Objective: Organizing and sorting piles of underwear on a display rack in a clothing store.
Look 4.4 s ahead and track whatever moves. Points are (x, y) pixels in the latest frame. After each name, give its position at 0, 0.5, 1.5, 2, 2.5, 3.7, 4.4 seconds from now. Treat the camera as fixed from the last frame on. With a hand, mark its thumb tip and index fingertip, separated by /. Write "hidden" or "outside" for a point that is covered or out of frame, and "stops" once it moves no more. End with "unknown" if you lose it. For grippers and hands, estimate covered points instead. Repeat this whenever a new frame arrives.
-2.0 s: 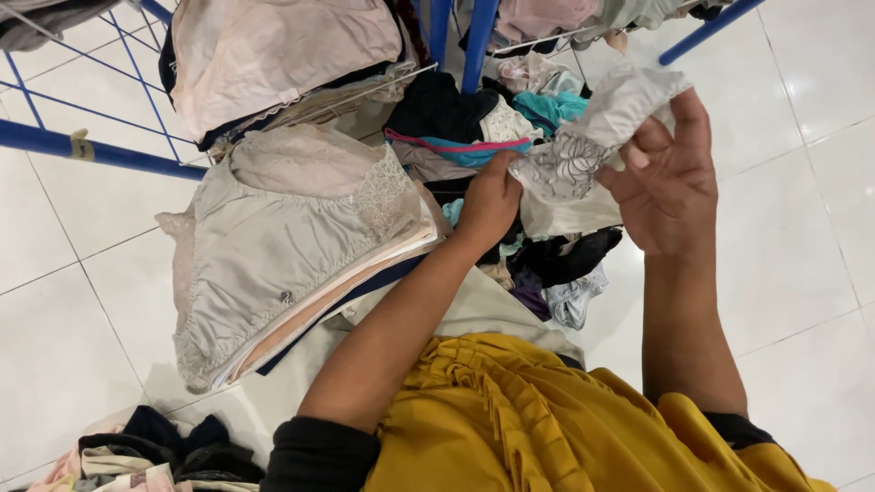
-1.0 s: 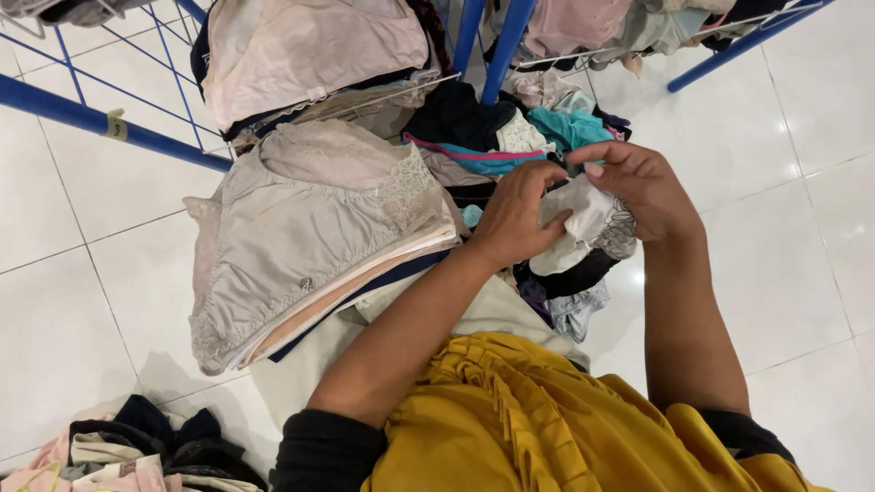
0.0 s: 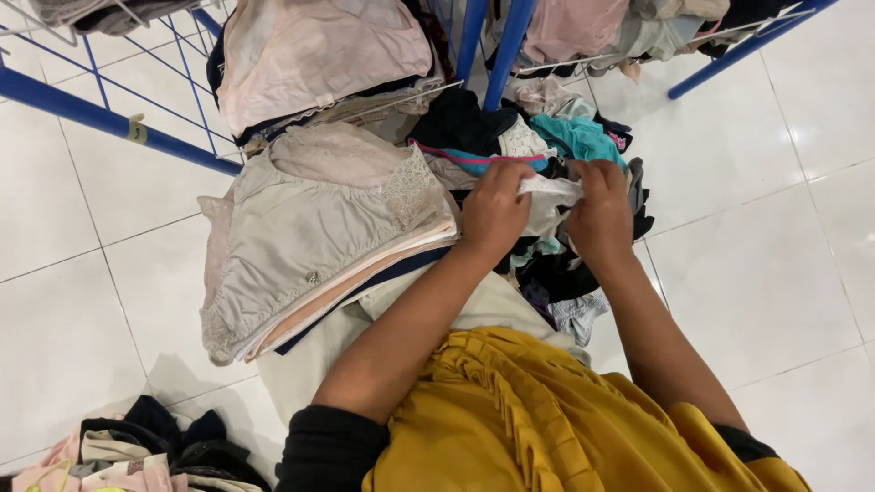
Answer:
white panties with black flower embroidery: (550, 200) (613, 220) (326, 226) (330, 233) (285, 231) (300, 259) (300, 259)
beige and gray panties: hidden hidden (605, 215) (605, 215) (605, 215) (609, 186) (599, 168)
left hand: (527, 192)/(527, 175) (512, 200)/(519, 180) (268, 349)/(276, 324) (272, 365)/(279, 324) (366, 243)/(335, 194) (504, 251)/(510, 240) (515, 182)/(512, 179)
right hand: (587, 202)/(574, 164) (721, 211)/(696, 181) (440, 231)/(403, 217) (437, 231)/(402, 222) (378, 247)/(365, 189) (659, 166)/(649, 167) (693, 146)/(694, 147)

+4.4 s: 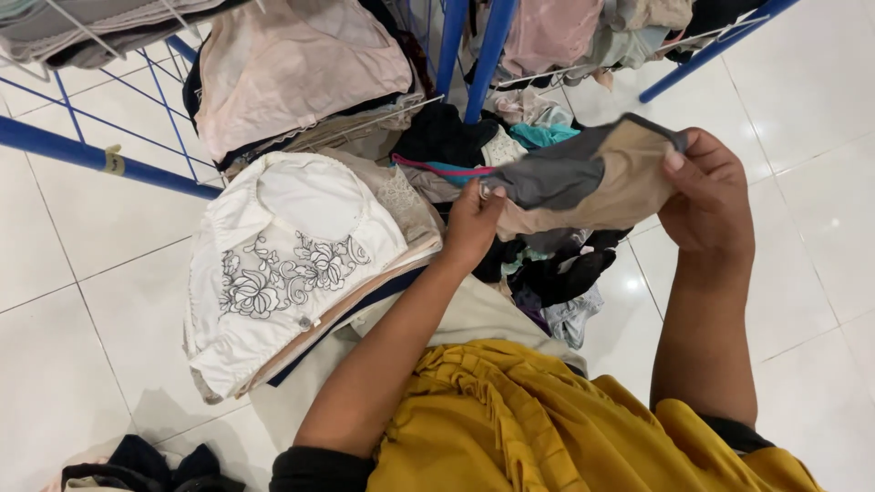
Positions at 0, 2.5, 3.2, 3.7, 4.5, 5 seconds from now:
beige and gray panties: (585, 178) (347, 207) (317, 262) (310, 261) (280, 243) (280, 243)
left hand: (504, 192)/(500, 189) outside (227, 416)/(239, 378) (238, 323)/(238, 287) (418, 191)/(409, 140) (482, 255)/(484, 243)
right hand: (674, 155)/(675, 156) (645, 11)/(625, 2) (483, 211)/(458, 208) (416, 215)/(401, 188) (472, 189)/(470, 166) (497, 197)/(503, 192)

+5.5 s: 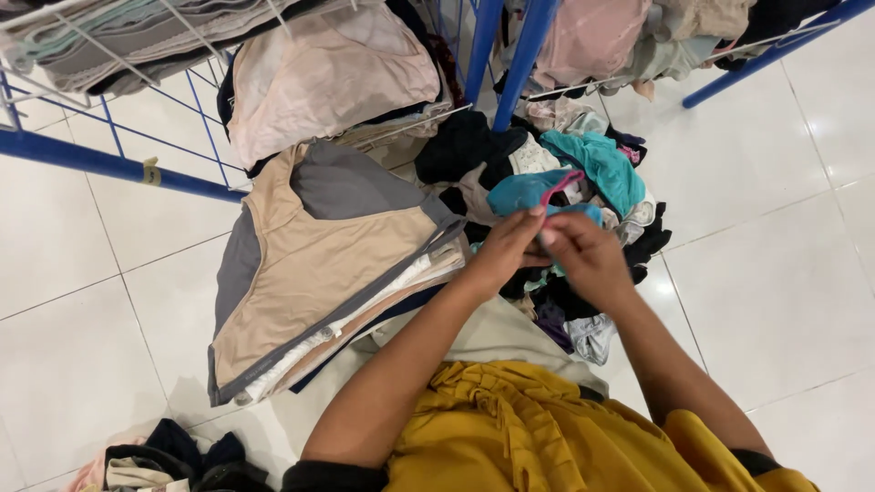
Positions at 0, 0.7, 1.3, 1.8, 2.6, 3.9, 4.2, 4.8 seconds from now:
blue panties with pink waistband: (536, 195) (487, 356) (393, 456) (183, 347) (309, 289) (315, 296) stops
pale pink panties: (476, 195) (476, 195) (476, 195) (476, 195) (476, 195) (562, 213) (592, 254) (530, 289)
left hand: (540, 217)/(548, 225) (527, 281)/(500, 262) (193, 398)/(188, 366) (65, 442)/(68, 399) (325, 338)/(308, 294) (514, 264)/(513, 238) (539, 246)/(531, 230) (556, 263)/(566, 252)
right hand: (546, 236)/(543, 228) (541, 282)/(544, 232) (654, 230)/(633, 200) (424, 189)/(395, 181) (388, 290)/(365, 250) (604, 173)/(595, 171) (589, 231)/(581, 195) (579, 308)/(572, 280)

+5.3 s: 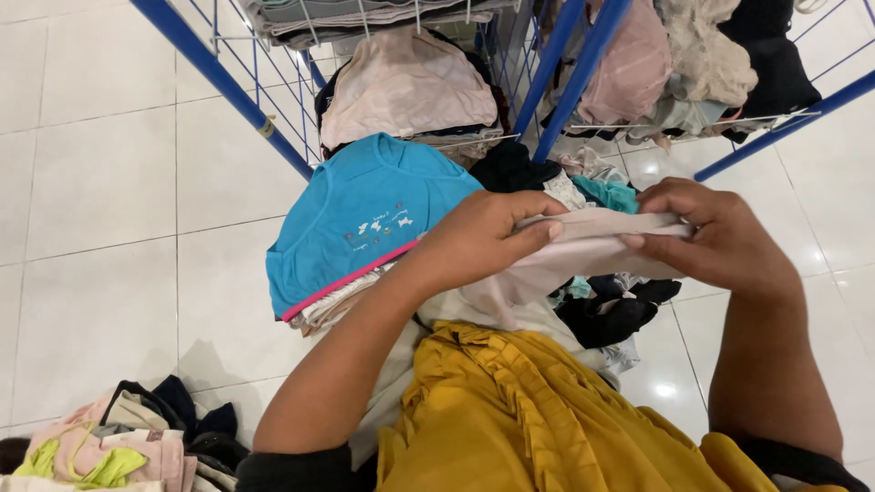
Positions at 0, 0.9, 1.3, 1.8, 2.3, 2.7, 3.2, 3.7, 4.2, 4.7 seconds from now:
pale pink panties: (574, 249) (328, 183) (353, 222) (374, 201) (376, 191) stops
black and maroon panties with red accents: (543, 239) (543, 239) (543, 239) (543, 239) (538, 248) (535, 252) (608, 209) (560, 196) (555, 308) (424, 212)
left hand: (561, 230)/(568, 218) (237, 288)/(245, 243) (305, 323)/(304, 285) (372, 241)/(354, 201) (547, 230)/(560, 197) (523, 265)/(528, 249) (522, 265)/(523, 252) (570, 209)/(584, 215) (569, 272)/(574, 257) (294, 224)/(321, 188)
right hand: (633, 246)/(640, 221) (484, 193)/(471, 188) (486, 218)/(485, 211) (431, 218)/(432, 181) (543, 234)/(545, 224) (555, 253)/(556, 245) (652, 198)/(650, 188) (572, 265)/(568, 242) (603, 248)/(567, 214) (573, 159)/(529, 135)

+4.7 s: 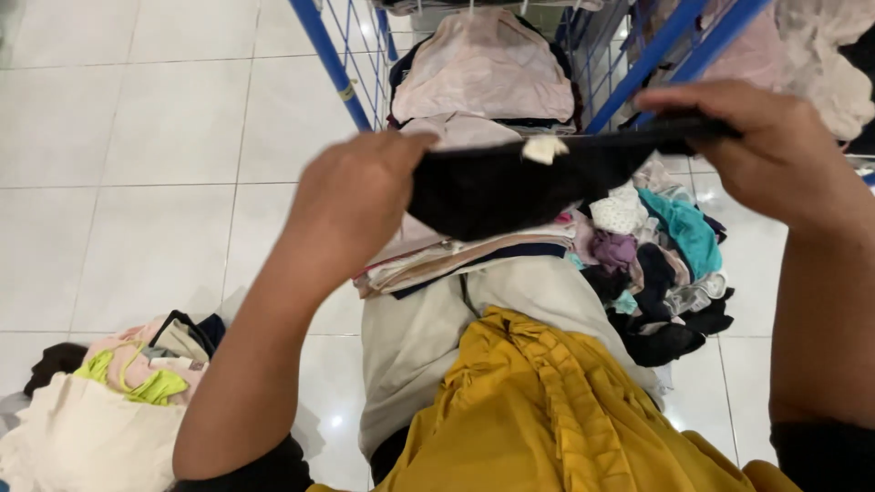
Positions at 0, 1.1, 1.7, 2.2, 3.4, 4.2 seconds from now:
black and maroon panties with red accents: (526, 178) (429, 184) (422, 189) stops
white panties with tiny floral print: (618, 209) (618, 209) (618, 209) (611, 200) (669, 221) (607, 255)
left hand: (397, 170)/(429, 139) (425, 223)/(425, 184) (615, 252)/(630, 237) (568, 273)/(565, 262) (682, 187)/(691, 172) (652, 173)/(657, 170)
right hand: (675, 154)/(635, 124) (468, 210)/(465, 166) (568, 230)/(579, 215) (609, 226)/(613, 219) (687, 203)/(710, 180) (627, 258)/(623, 242)

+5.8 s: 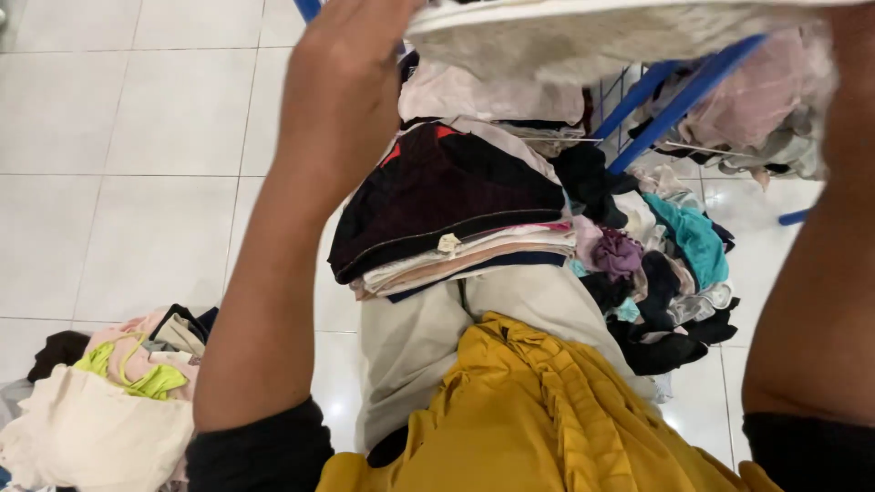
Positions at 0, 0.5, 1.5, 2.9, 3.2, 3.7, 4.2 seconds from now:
white panties with tiny floral print: (602, 34) (445, 203) (423, 195) (423, 195) (423, 195) (423, 195) hidden
plain black panties: (591, 178) (591, 178) (576, 177) (692, 259) (714, 255) (615, 187) (426, 206)
left hand: (393, 45)/outside (366, 288)/(391, 243) (611, 222)/(621, 182) (671, 241)/(685, 178) (625, 261)/(631, 243) (483, 225)/(488, 206) (377, 271)/(317, 232)
right hand: (780, 23)/outside (583, 225)/(554, 207) (591, 225)/(598, 213) (720, 234)/(703, 226) (816, 205)/(813, 188) (768, 14)/outside (486, 220)/(491, 188)

